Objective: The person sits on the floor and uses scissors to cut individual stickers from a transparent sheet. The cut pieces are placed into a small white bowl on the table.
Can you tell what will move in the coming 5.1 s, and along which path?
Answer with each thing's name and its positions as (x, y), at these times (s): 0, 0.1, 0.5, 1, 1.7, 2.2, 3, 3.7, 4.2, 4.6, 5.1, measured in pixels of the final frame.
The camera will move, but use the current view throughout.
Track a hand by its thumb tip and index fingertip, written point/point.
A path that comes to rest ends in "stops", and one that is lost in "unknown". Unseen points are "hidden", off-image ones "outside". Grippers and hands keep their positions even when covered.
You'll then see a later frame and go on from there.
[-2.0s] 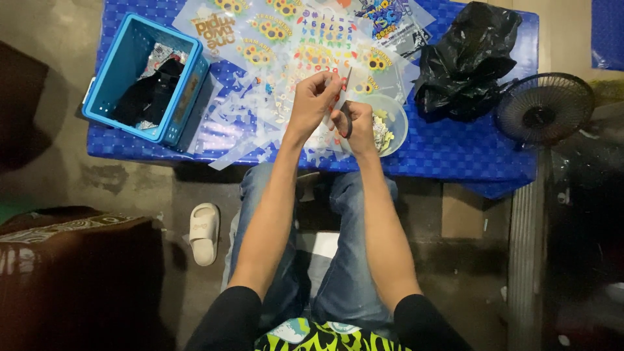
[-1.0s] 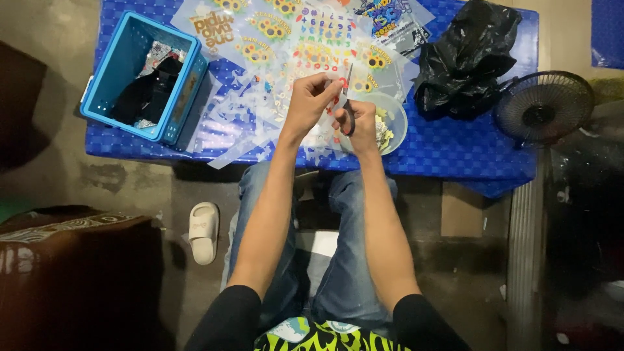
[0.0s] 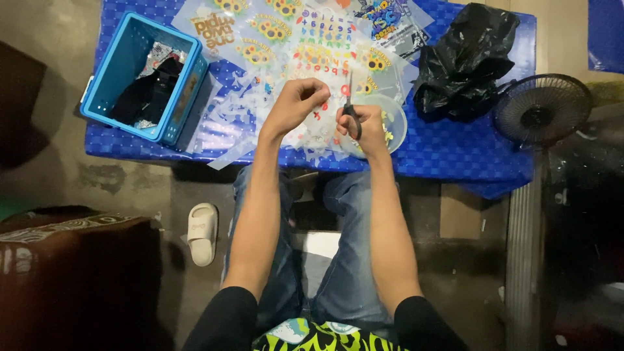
black-handled scissors: (349, 104) (351, 101) (350, 100) (346, 110) (341, 114) (343, 111) (338, 118) (336, 128) (348, 97) (373, 99) (411, 103)
small clear piece with red letter sticker: (341, 91) (344, 87) (347, 84) (341, 95) (334, 99) (340, 96) (332, 103) (321, 106) (324, 101) (350, 100) hidden
left hand: (329, 93)/(330, 97) (330, 86)/(334, 90) (336, 79)/(346, 76) (340, 95)/(342, 96) (331, 100)/(335, 102) (343, 96)/(345, 98) (333, 106)/(333, 110) (324, 118)/(326, 119) (324, 100)/(325, 101) (339, 93)/(337, 106) (316, 69)/(318, 102)
right hand: (329, 114)/(338, 126) (331, 108)/(339, 121) (328, 108)/(340, 124) (325, 124)/(340, 134) (321, 128)/(342, 139) (323, 124)/(336, 132) (321, 134)/(336, 142) (324, 146)/(348, 150) (324, 103)/(330, 99) (349, 96)/(361, 92) (390, 99)/(390, 99)

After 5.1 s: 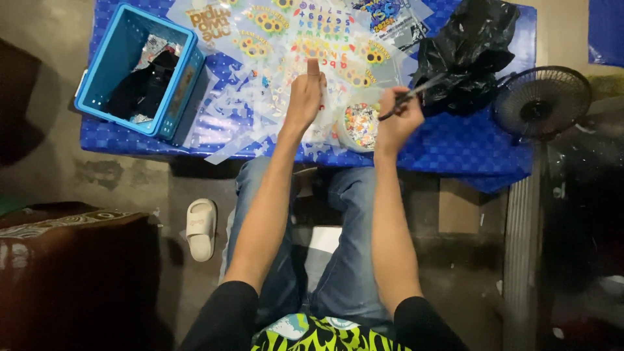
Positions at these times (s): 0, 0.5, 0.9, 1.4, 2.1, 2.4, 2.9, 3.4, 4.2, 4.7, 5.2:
black-handled scissors: (409, 95) (375, 89) (377, 90) (349, 104) (344, 101) (340, 93) (337, 95) (325, 104) (331, 101) (331, 95) (336, 96)
clear sticker strip with red letters: hidden (341, 94) (327, 54) (354, 87) (356, 82) (350, 79) (335, 66) (317, 54) (322, 61) (323, 65) (328, 66)
left hand: (313, 60)/(315, 95) (342, 76)/(340, 89) (314, 57)/(319, 63) (340, 88)/(345, 89) (337, 85)/(344, 86) (337, 82)/(344, 82) (317, 73)/(322, 73) (315, 70)/(315, 67) (325, 70)/(327, 75) (328, 72)/(331, 76) (328, 73)/(327, 80)
right hand: (388, 90)/(389, 91) (354, 87)/(360, 81) (353, 87)/(361, 82) (340, 94)/(342, 115) (324, 102)/(338, 110) (323, 103)/(335, 113) (319, 107)/(329, 93) (306, 117)/(312, 101) (312, 117)/(318, 107) (316, 109)/(323, 119) (322, 108)/(326, 122)

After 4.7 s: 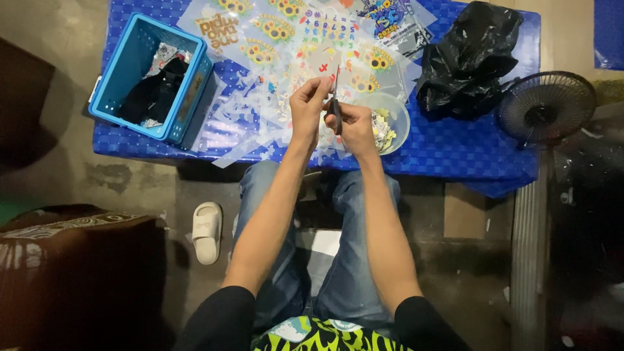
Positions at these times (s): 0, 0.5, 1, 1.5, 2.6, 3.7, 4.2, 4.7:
black-handled scissors: (334, 100) (339, 101) (342, 100) (346, 103) (346, 110) stops
clear sticker strip with red letters: (327, 71) (331, 73) (335, 74) (339, 79) (338, 87) (341, 90) (347, 84) (347, 89)
left hand: (331, 78)/(335, 82) (331, 80)/(331, 86) (334, 81)/(334, 87) (340, 87)/(340, 91) (339, 94)/(335, 101) (339, 90)/(336, 85) (341, 87)/(344, 92) (340, 90)/(342, 96)
right hand: (319, 114)/(327, 124) (325, 113)/(329, 127) (331, 113)/(331, 125) (337, 116)/(332, 121) (339, 121)/(341, 136) (338, 123)/(335, 129) (336, 122)/(336, 123) (343, 122)/(336, 126)

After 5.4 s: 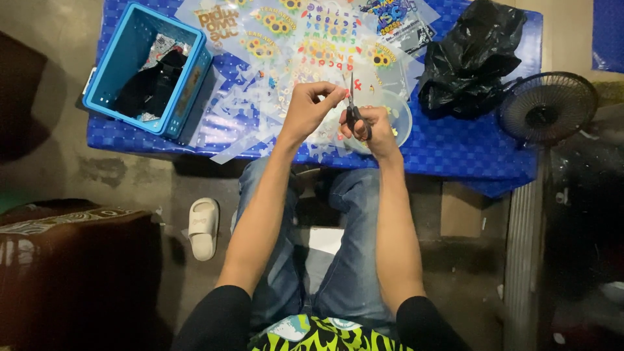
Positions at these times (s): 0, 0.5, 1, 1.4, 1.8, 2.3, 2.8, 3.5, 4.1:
right hand: (348, 120)/(337, 126) (350, 123)/(340, 128) (345, 121)/(341, 121) (350, 125)/(344, 130) (342, 121)/(345, 119) (356, 125)/(343, 125) (354, 125)/(348, 132) (339, 122)/(350, 129) (343, 127)/(341, 130)

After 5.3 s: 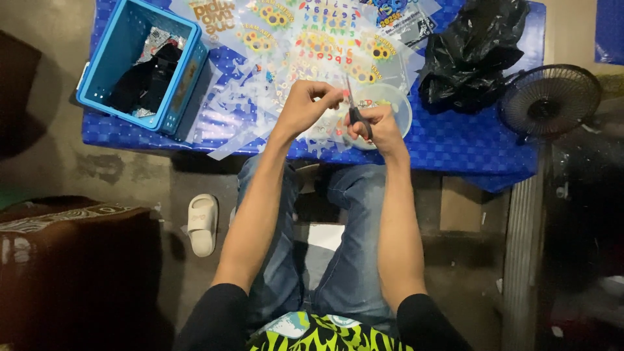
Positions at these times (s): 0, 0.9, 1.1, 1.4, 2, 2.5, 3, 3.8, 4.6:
black-handled scissors: (352, 107) (355, 104) (352, 109) (351, 108) (354, 102) (355, 105) (351, 107) (350, 109) (370, 117)
clear sticker strip with red letters: (345, 94) (350, 90) (347, 95) (344, 94) (351, 86) (350, 90) (344, 96) (368, 84) hidden
left hand: (343, 89)/(343, 103) (347, 88)/(351, 95) (346, 92)/(348, 98) (343, 90)/(345, 97) (348, 86)/(352, 91) (351, 88)/(352, 96) (344, 96)/(348, 100) (367, 84)/(362, 90) (381, 86)/(385, 84)
right hand: (346, 127)/(348, 131) (347, 125)/(348, 130) (350, 128)/(345, 132) (345, 129)/(347, 133) (351, 121)/(343, 122) (354, 125)/(346, 128) (349, 125)/(349, 132) (351, 98)/(362, 114) (364, 123)/(367, 131)

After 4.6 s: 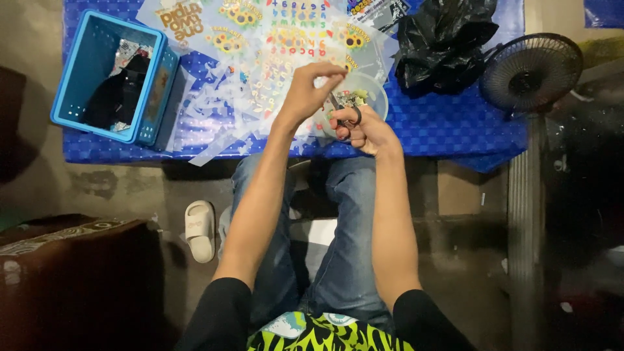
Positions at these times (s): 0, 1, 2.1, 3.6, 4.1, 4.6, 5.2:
black-handled scissors: (338, 108) (357, 70) (312, 105) (326, 95) stops
clear film piece with one red letter: hidden (325, 78) (284, 61) (321, 71) (323, 78) stops
left hand: (344, 76)/(350, 73) (328, 80)/(319, 75) (290, 59)/(288, 56) (319, 74)/(319, 85) (328, 82)/(326, 91) (320, 82)/(317, 94) (317, 73)/(317, 77)
right hand: (332, 115)/(337, 123) (330, 78)/(344, 67) (298, 128)/(305, 116) (308, 122)/(328, 123) (318, 125)/(332, 127) (319, 125)/(330, 126) (317, 125)/(324, 122)

